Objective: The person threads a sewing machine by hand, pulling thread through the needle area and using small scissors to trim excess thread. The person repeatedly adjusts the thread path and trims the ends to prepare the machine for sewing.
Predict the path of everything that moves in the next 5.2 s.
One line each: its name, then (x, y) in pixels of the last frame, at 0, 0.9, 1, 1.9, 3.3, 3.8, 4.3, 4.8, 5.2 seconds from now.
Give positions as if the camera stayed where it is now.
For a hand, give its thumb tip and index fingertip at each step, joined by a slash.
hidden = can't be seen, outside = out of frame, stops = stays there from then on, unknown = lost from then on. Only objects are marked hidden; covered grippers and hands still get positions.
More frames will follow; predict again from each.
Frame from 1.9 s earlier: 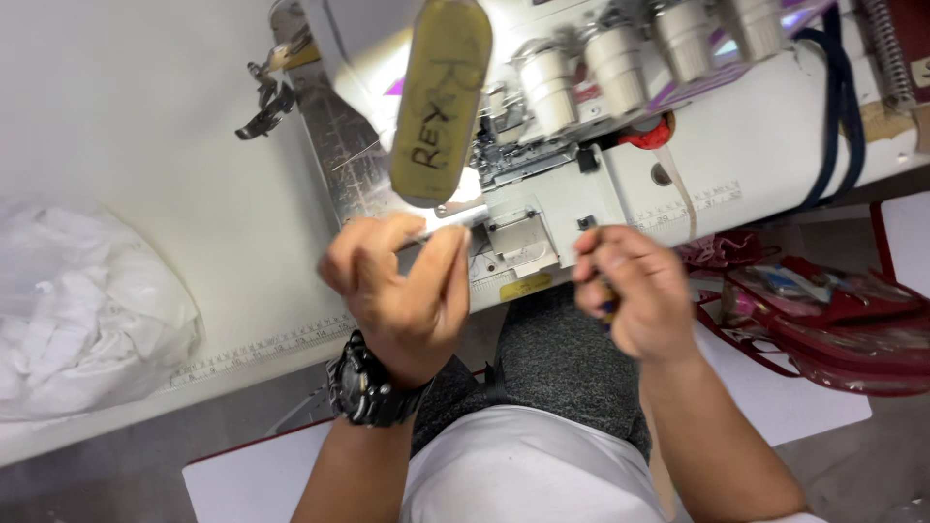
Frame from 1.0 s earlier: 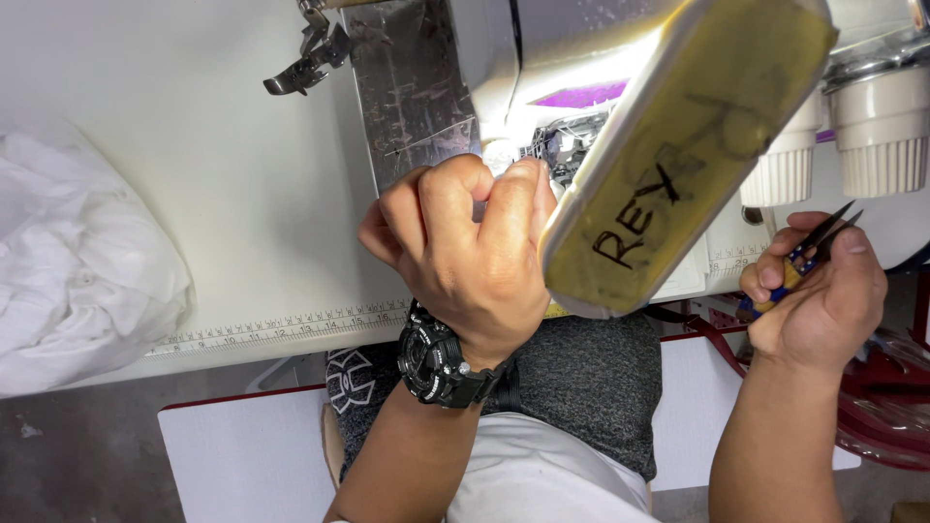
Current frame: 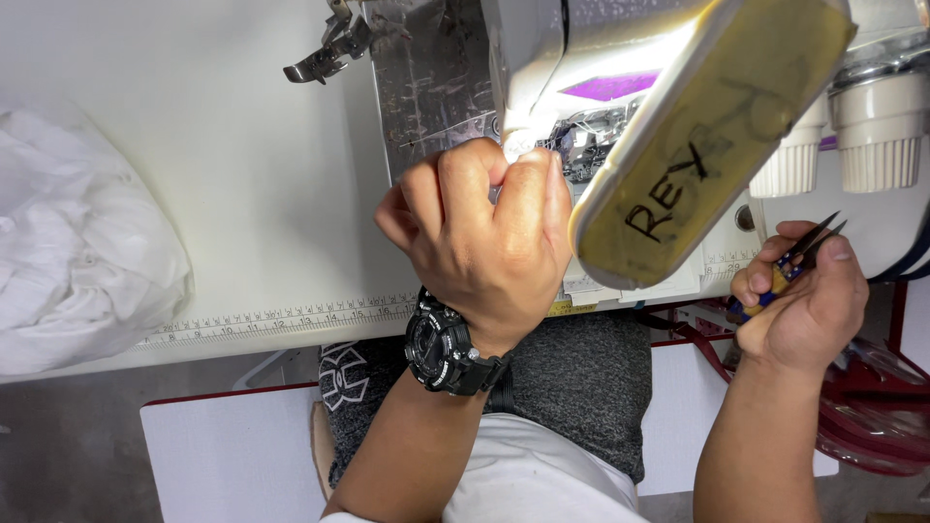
small blue and yellow thread snips: (788, 266) (782, 268) (782, 267) (783, 270) (618, 261) (564, 199) (604, 209) (592, 220) (624, 218)
white sewing thread: hidden hidden hidden hidden (526, 134) (513, 110) (510, 109) (498, 118) (538, 232)
left hand: (513, 154)/(533, 198) (549, 122)/outside (508, 135)/outside (521, 135)/outside (513, 134)/(480, 5) (498, 131)/(489, 51) (495, 138)/(474, 134) (482, 140)/(458, 151) (544, 297)/(518, 312)
right hand: (830, 249)/(788, 242) (823, 241)/(781, 241) (823, 242)/(782, 242) (818, 246)/(779, 246) (588, 276)/(611, 221) (544, 219)/(571, 187) (574, 215)/(598, 189) (561, 229)/(579, 212) (549, 226)/(577, 207)

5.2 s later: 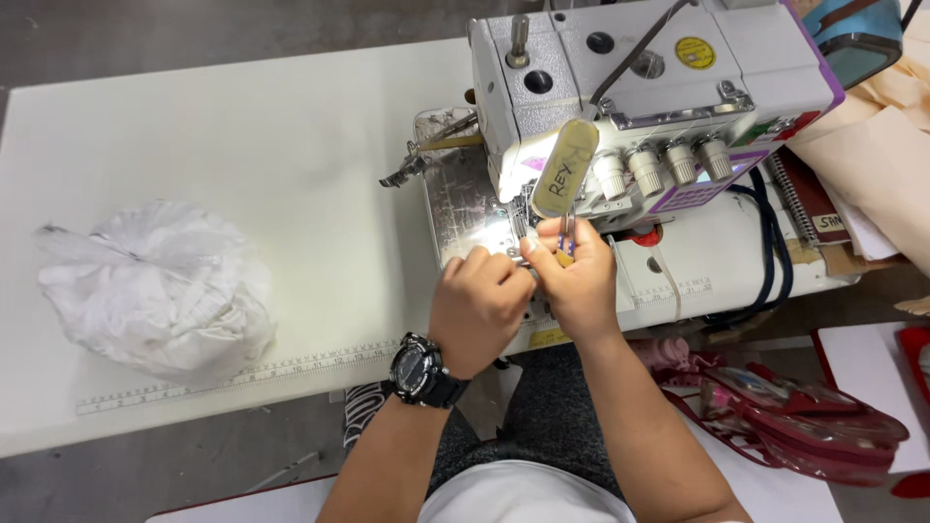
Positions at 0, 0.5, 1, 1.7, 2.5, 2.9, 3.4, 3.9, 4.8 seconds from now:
small blue and yellow thread snips: (565, 244) (595, 264) (589, 310) (542, 320) (627, 324) (700, 290) stops
white sewing thread: (522, 254) (536, 266) (532, 313) (544, 290) hidden hidden hidden hidden hidden
left hand: (530, 288)/(516, 300) (537, 273)/(530, 282) (535, 318)/(538, 323) (540, 303)/(544, 305) (524, 248)/(522, 262) (532, 217)/(515, 225) (530, 232)/(517, 233) (521, 235)/(520, 233) (520, 221)/(516, 222)
right hand: (527, 252)/(541, 244) (548, 283)/(572, 265) (559, 322)/(573, 302) (548, 321)/(522, 329) (631, 299)/(616, 293) (716, 267)/(698, 275) stops

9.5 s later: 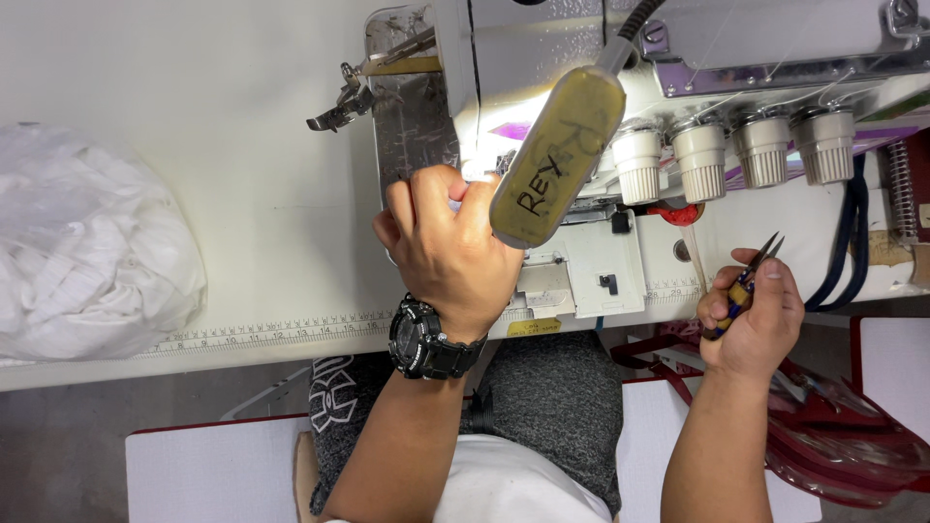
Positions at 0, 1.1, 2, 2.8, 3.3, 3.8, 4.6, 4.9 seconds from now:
small blue and yellow thread snips: (743, 286) (634, 296) (554, 341) (716, 326) (727, 298) stops
white sewing thread: hidden (572, 305) (553, 294) hidden hidden hidden hidden hidden
left hand: (496, 199)/(495, 200) (569, 319)/(563, 327) (548, 310)/(545, 316) (480, 235)/(490, 265) (506, 200)/(509, 219) (518, 197)/(509, 209) (514, 194)/(507, 211) (494, 206)/(507, 215)
right hand: (776, 269)/(739, 266) (588, 297)/(580, 297) (559, 319)/(518, 312) (738, 311)/(705, 301) (750, 281)/(721, 277) stops

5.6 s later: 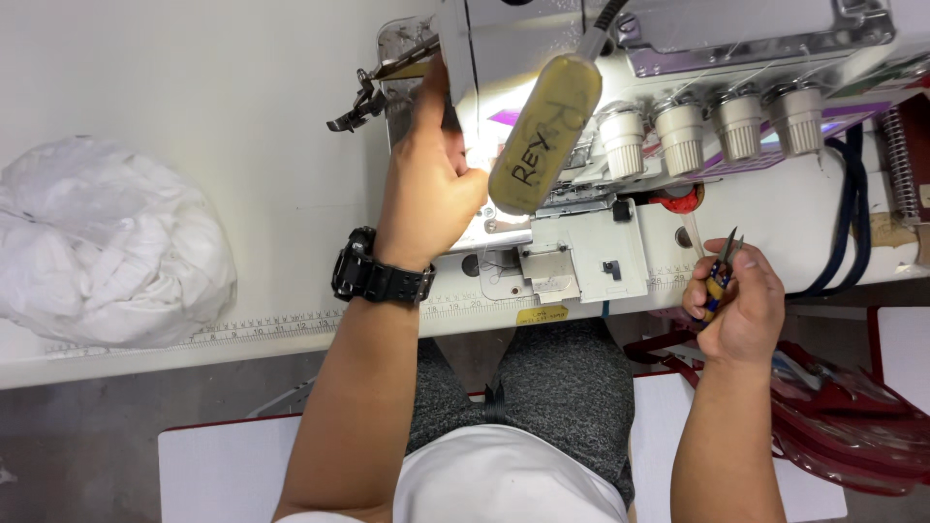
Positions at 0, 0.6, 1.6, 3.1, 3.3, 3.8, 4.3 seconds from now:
small blue and yellow thread snips: (718, 278) (717, 282) (715, 281) (712, 288) (716, 288) (641, 252) (550, 209)
white sewing thread: hidden hidden (450, 169) (495, 177) (501, 170) (492, 160) (496, 164)
left hand: (460, 178)/(439, 54) (507, 171)/(471, 75) (381, 187)/(389, 192) (478, 180)/(449, 109) (489, 173)/(457, 103) (490, 163)/(446, 69) (484, 175)/(435, 77)
right hand: (740, 261)/(714, 257) (740, 263)/(711, 260) (740, 258)/(711, 259) (737, 265)/(713, 256) (716, 274)/(697, 264) (539, 215)/(504, 172) (549, 209)/(535, 204)

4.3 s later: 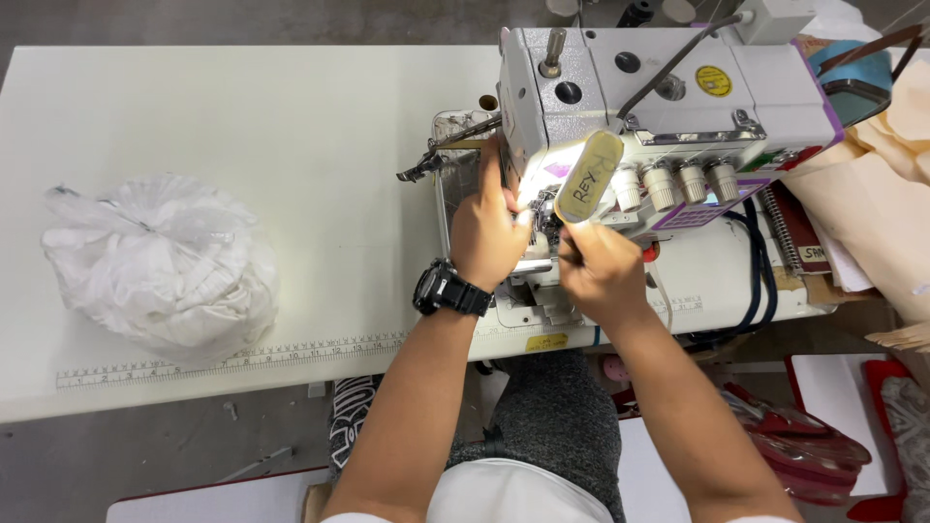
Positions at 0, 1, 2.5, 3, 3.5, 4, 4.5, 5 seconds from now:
small blue and yellow thread snips: (568, 244) (609, 314) (608, 315) (609, 318) (608, 320) (611, 323) (609, 319) (535, 252)
white sewing thread: (532, 209) (520, 212) (502, 216) (500, 215) (522, 216) (513, 218) (513, 224) (512, 231)
left hand: (521, 218)/(494, 149) (526, 225)/(503, 196) (492, 244)/(487, 219) (470, 221)/(463, 193) (551, 271)/(528, 228) (510, 228)/(500, 230) (508, 235)/(494, 221) (505, 228)/(495, 228)
right hand: (567, 244)/(557, 240) (589, 311)/(592, 306) (586, 312)/(592, 307) (586, 311)/(590, 306) (583, 313)/(589, 307) (585, 317)/(591, 311) (584, 315)/(589, 310) (529, 246)/(532, 237)

